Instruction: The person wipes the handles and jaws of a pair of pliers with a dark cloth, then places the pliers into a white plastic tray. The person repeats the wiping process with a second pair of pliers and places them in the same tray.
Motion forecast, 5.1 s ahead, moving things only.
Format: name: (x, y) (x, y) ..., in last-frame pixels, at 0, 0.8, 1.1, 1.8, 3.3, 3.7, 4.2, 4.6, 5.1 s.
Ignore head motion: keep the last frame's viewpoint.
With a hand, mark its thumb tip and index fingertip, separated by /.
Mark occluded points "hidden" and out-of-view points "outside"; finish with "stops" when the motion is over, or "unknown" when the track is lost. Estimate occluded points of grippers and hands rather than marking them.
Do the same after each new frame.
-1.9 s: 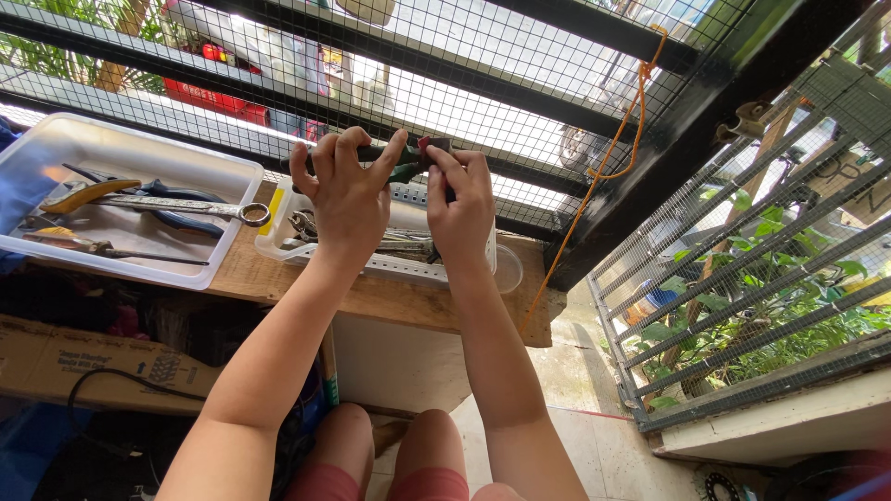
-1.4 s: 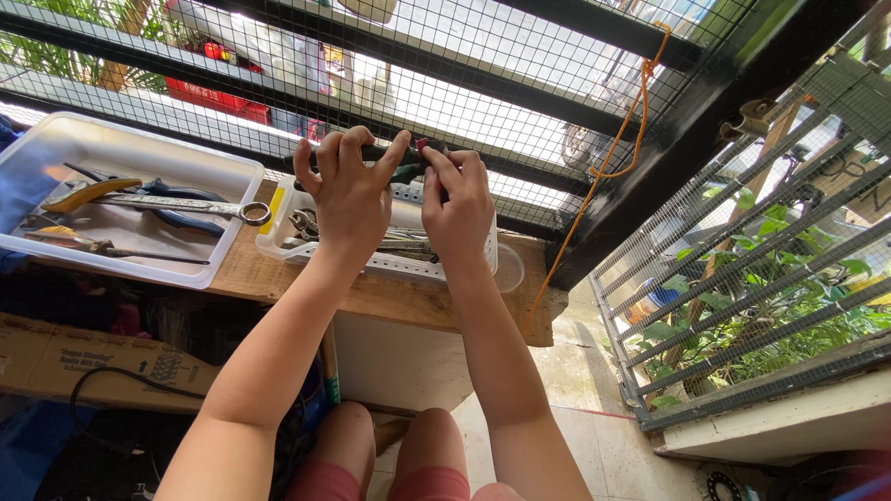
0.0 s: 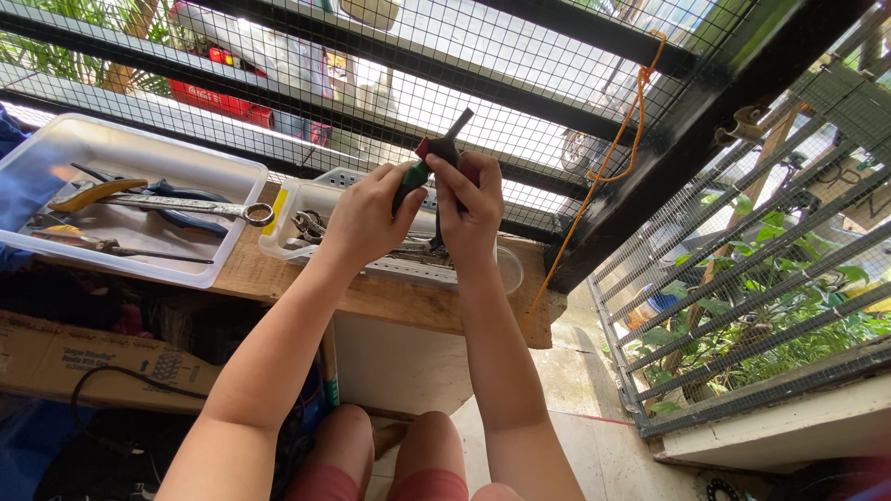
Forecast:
green-handled pliers: (419, 170) (434, 173) (421, 168) (394, 163) (406, 169) (403, 162) (402, 161) (399, 165) (398, 157)
dark cloth: (445, 157) (464, 180) (449, 162) (432, 156) (453, 154) (435, 147) (439, 146) (436, 154) (446, 143)
left hand: (421, 191)/(413, 167) (432, 196)/(423, 196) (418, 178)/(422, 179) (378, 166)/(404, 184) (389, 183)/(406, 198) (400, 196)/(396, 161) (410, 205)/(393, 155) (411, 211)/(387, 152) (398, 203)/(378, 143)
right hand: (435, 174)/(431, 159) (476, 160)/(486, 146) (440, 162)/(464, 122) (425, 170)/(412, 140) (439, 160)/(442, 129) (429, 169)/(422, 144) (430, 168)/(423, 144) (432, 172)/(424, 148) (444, 161)/(438, 137)

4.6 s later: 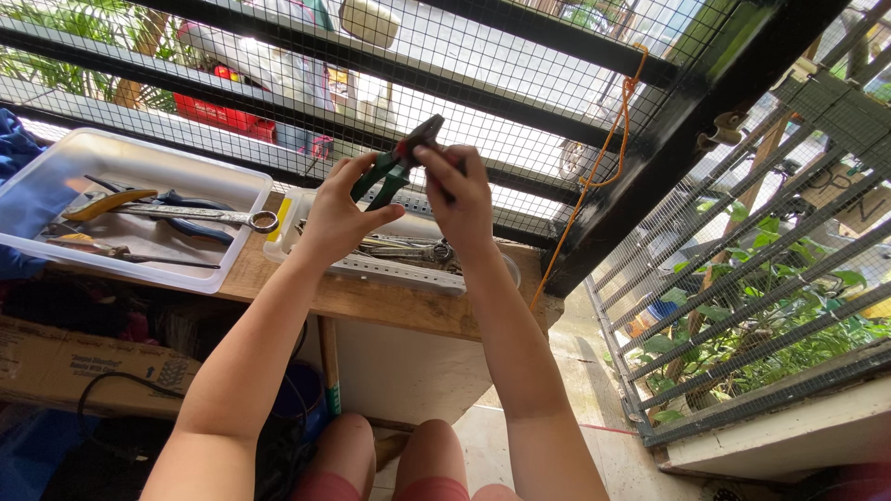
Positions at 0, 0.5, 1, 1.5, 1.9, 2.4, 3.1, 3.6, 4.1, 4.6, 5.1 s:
dark cloth: (429, 156) (438, 146) (436, 149) (425, 156) (424, 157) (439, 147) (421, 158) (420, 164) (421, 164) (448, 150) (443, 147)
left hand: (406, 211)/(382, 156) (394, 204)/(374, 147) (386, 201)/(374, 149) (384, 198)/(371, 146) (383, 198)/(369, 146) (382, 199)/(371, 148) (375, 194)/(383, 152) (372, 195)/(390, 155) (372, 195)/(391, 156) (397, 202)/(370, 152) (399, 194)/(389, 176)
right hand: (425, 173)/(417, 150) (437, 163)/(430, 140) (432, 164)/(426, 143) (425, 175)/(416, 151) (424, 181)/(415, 155) (439, 161)/(435, 138) (422, 178)/(416, 155) (422, 184)/(416, 161) (422, 182)/(417, 158) (448, 164)/(446, 141) (441, 162)/(437, 138)

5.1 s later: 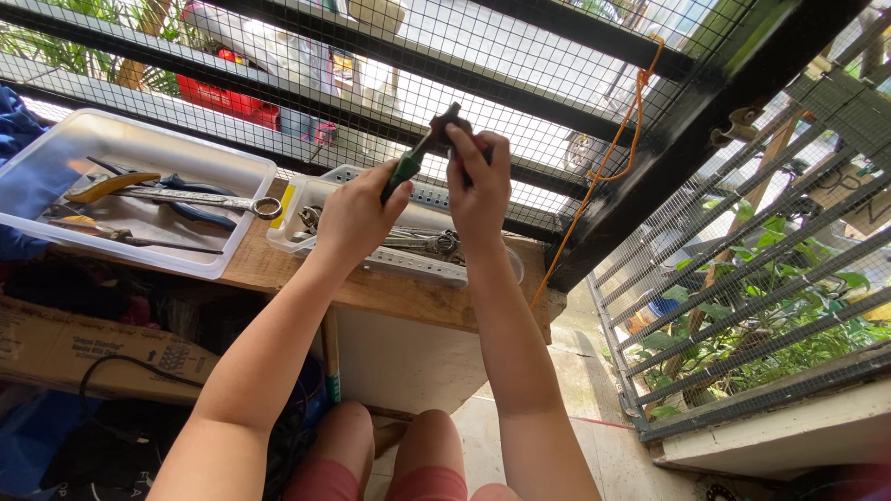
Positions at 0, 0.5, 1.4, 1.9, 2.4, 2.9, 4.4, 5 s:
green-handled pliers: (411, 163) (410, 171) (409, 168) (404, 164) (400, 164) (398, 163) (393, 153) (402, 163)
dark cloth: (454, 138) (449, 141) (449, 143) (433, 153) (431, 157) stops
left hand: (407, 184)/(397, 167) (399, 181)/(408, 184) (392, 175)/(410, 182) (385, 172)/(406, 175) (386, 174)/(404, 175) (407, 195)/(395, 155) (401, 191)/(376, 135) (391, 174)/(403, 171)
right hand: (450, 153)/(448, 129) (443, 157)/(441, 131) (446, 157)/(443, 132) (424, 173)/(415, 151) (423, 177)/(413, 153) (418, 180)/(411, 154) stops

